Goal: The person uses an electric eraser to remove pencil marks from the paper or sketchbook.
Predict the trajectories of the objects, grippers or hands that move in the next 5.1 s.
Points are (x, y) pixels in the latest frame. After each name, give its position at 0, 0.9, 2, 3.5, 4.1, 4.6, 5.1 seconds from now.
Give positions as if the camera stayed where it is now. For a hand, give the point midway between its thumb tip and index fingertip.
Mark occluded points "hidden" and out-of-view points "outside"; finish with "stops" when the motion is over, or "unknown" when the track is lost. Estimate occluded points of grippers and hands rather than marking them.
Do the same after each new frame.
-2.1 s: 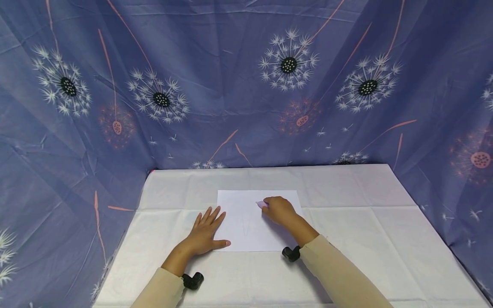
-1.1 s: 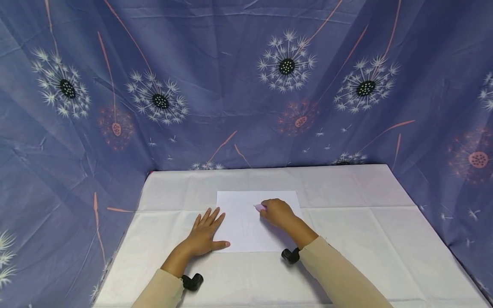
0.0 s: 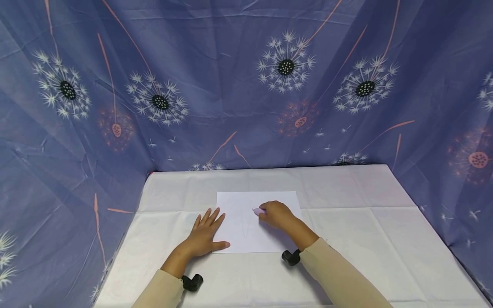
light purple electric eraser: (259, 211) (259, 212) (257, 218) (257, 221) (257, 219) (258, 222) (259, 214)
right hand: (265, 213) (264, 214) (261, 218) (262, 224) (261, 221) (261, 227) (263, 216)

